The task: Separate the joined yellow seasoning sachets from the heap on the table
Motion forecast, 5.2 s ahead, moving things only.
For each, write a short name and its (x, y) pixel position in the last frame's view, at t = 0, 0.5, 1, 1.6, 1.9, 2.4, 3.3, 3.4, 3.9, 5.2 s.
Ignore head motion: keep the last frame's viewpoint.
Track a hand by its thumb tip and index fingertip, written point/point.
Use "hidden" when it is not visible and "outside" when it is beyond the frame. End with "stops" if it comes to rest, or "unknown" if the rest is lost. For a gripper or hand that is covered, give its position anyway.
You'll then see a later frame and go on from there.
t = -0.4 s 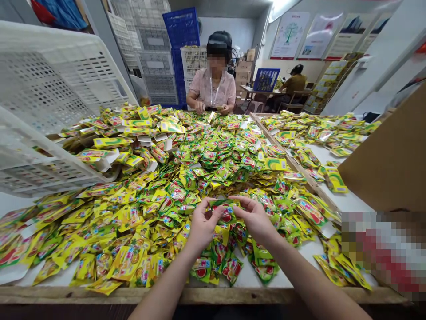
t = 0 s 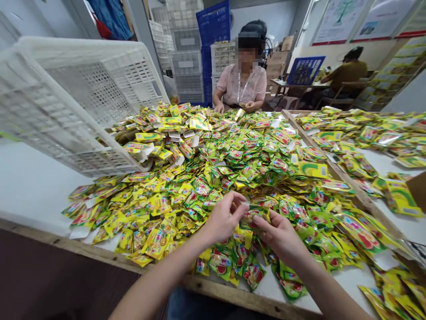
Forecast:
bunch of green and yellow sachets: (256, 214) (251, 219) (262, 210) (275, 208) (268, 204) hidden hidden hidden hidden hidden
yellow-green small carton: hidden (182, 146) (197, 151) (249, 215) (247, 212) (244, 211) (391, 124) (404, 114) hidden hidden
bunch of green and yellow sachets: hidden hidden hidden hidden hidden hidden hidden hidden (288, 208) (271, 219)
left hand: (242, 199)/(239, 198) (180, 156)/(184, 157) (199, 158)/(193, 148) (255, 218)/(250, 201) (252, 218)/(245, 200) (250, 219)/(241, 200) (240, 204)/(226, 185) (236, 201)/(223, 183) (229, 196)/(223, 184) (255, 225)/(260, 228)
right hand: (253, 217)/(252, 213) (249, 218)/(246, 217) (262, 208)/(257, 205) (267, 216)/(263, 203) (264, 207)/(266, 203) (255, 218)/(247, 211) (420, 123)/outside outside (286, 214)/(284, 204) (279, 211)/(269, 217)

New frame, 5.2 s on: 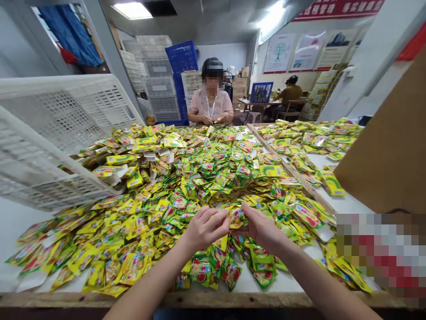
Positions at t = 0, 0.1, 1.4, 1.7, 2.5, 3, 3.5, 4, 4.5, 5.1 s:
bunch of green and yellow sachets: (236, 217) (232, 216) (243, 207) (244, 207) (236, 207) (240, 214) hidden hidden hidden hidden
yellow-green small carton: hidden hidden (225, 212) (225, 211) (221, 216) (228, 216) (223, 216) (225, 219) (255, 218) hidden
left hand: (225, 225)/(231, 227) (222, 225)/(229, 225) (217, 216)/(223, 200) (222, 204)/(235, 208) (222, 224)/(218, 199) (222, 224)/(227, 205) (225, 226)/(221, 201) (231, 230)/(221, 207) (230, 224)/(225, 207) (201, 203)/(196, 196)
right hand: (237, 208)/(234, 215) (229, 215)/(229, 218) (243, 206)/(241, 205) (240, 208)/(239, 206) (234, 212)/(237, 206) (239, 216)/(237, 220) (227, 221)/(224, 214) (226, 219)/(226, 223) (254, 204)/(254, 190) (255, 186)/(255, 185)

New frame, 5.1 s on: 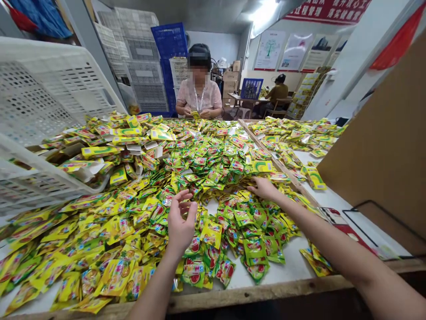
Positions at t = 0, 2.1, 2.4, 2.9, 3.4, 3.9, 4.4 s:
bunch of green and yellow sachets: hidden (232, 212) (260, 196) (244, 203) hidden hidden hidden
yellow-green small carton: hidden (153, 148) (220, 206) (227, 219) (223, 222) (219, 216) (221, 217)
left hand: (194, 202)/(189, 193) (165, 154)/(153, 150) (212, 223)/(215, 196) (227, 226)/(225, 205) (223, 231)/(223, 210) (210, 212)/(211, 210) (214, 216)/(215, 210)
right hand: (247, 183)/(248, 181) (229, 211)/(226, 204) (254, 199)/(258, 191) (247, 206)/(247, 198) (223, 231)/(225, 230) (223, 218)/(216, 219) (231, 217)/(229, 210)

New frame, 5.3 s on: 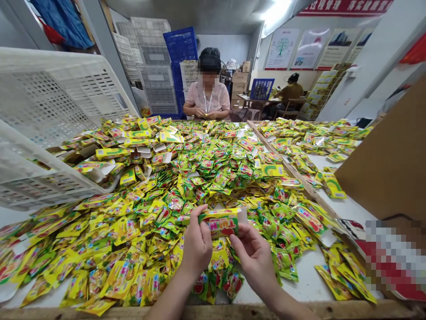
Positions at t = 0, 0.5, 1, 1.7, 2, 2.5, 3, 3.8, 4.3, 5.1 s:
bunch of green and yellow sachets: hidden hidden hidden hidden (266, 197) (236, 224) (239, 225) (255, 207) (254, 215) hidden
yellow-green small carton: hidden hidden hidden hidden hidden hidden (164, 155) (202, 183) (233, 223) (226, 223)
left hand: (205, 220)/(206, 208) (223, 228)/(216, 213) (214, 218)/(204, 202) (237, 234)/(245, 227) (233, 229)/(239, 228) (231, 217)/(226, 219) (172, 161)/(170, 150) (205, 191)/(195, 178) (240, 228)/(231, 210) (229, 228)/(221, 212)

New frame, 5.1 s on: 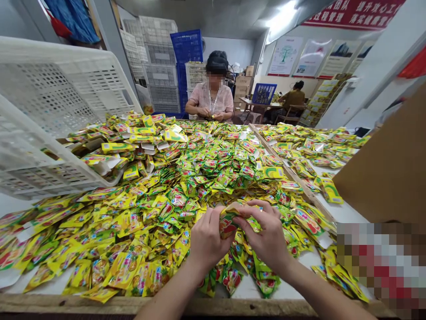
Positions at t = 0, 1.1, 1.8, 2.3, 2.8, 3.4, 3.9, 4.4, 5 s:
yellow-green small carton: (228, 220) (230, 219) (313, 134) hidden hidden hidden hidden hidden hidden
bunch of green and yellow sachets: hidden hidden hidden hidden (260, 202) (239, 220) (251, 219) stops
left hand: (231, 225)/(224, 209) (233, 228)/(224, 205) (218, 210)/(204, 192) (204, 203)/(202, 199) (212, 218)/(214, 216) (233, 234)/(245, 226) (172, 172)/(174, 169) (161, 162)/(163, 157) (172, 177)/(178, 175)
right hand: (235, 215)/(231, 213) (235, 220)/(228, 219) (318, 144)/(325, 142) (263, 195)/(264, 193) (260, 198)/(262, 199) (244, 217)/(237, 220) (249, 219)/(246, 223) (250, 215)/(245, 218) (249, 219)/(246, 220)

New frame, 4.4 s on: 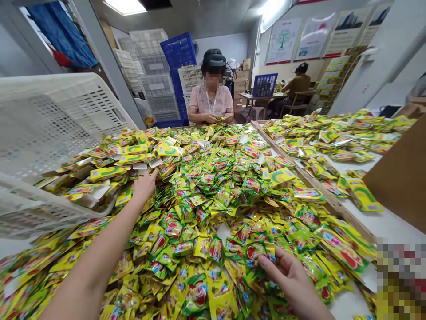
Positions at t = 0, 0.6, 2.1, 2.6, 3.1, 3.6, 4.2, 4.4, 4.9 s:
bunch of green and yellow sachets: (260, 254) (259, 260) (232, 269) hidden hidden hidden hidden hidden hidden
yellow-green small carton: hidden (177, 215) (220, 274) (219, 271) (225, 267) (228, 269) (222, 275) (223, 274) (348, 150)
left hand: (155, 181)/(157, 175) (156, 211)/(166, 203) (227, 274)/(220, 257) (224, 273)/(216, 251) (235, 283)/(218, 253) (230, 282)/(219, 250) (203, 264)/(210, 259) (225, 275)/(215, 255) (213, 259)/(202, 236)
right hand: (258, 255)/(253, 252) (255, 266)/(253, 261) (231, 283)/(220, 279) (225, 268)/(222, 263) (233, 269)/(230, 266) (232, 277)/(229, 260) (223, 291)/(220, 277) (226, 288)/(220, 272) (322, 148)/(329, 147)

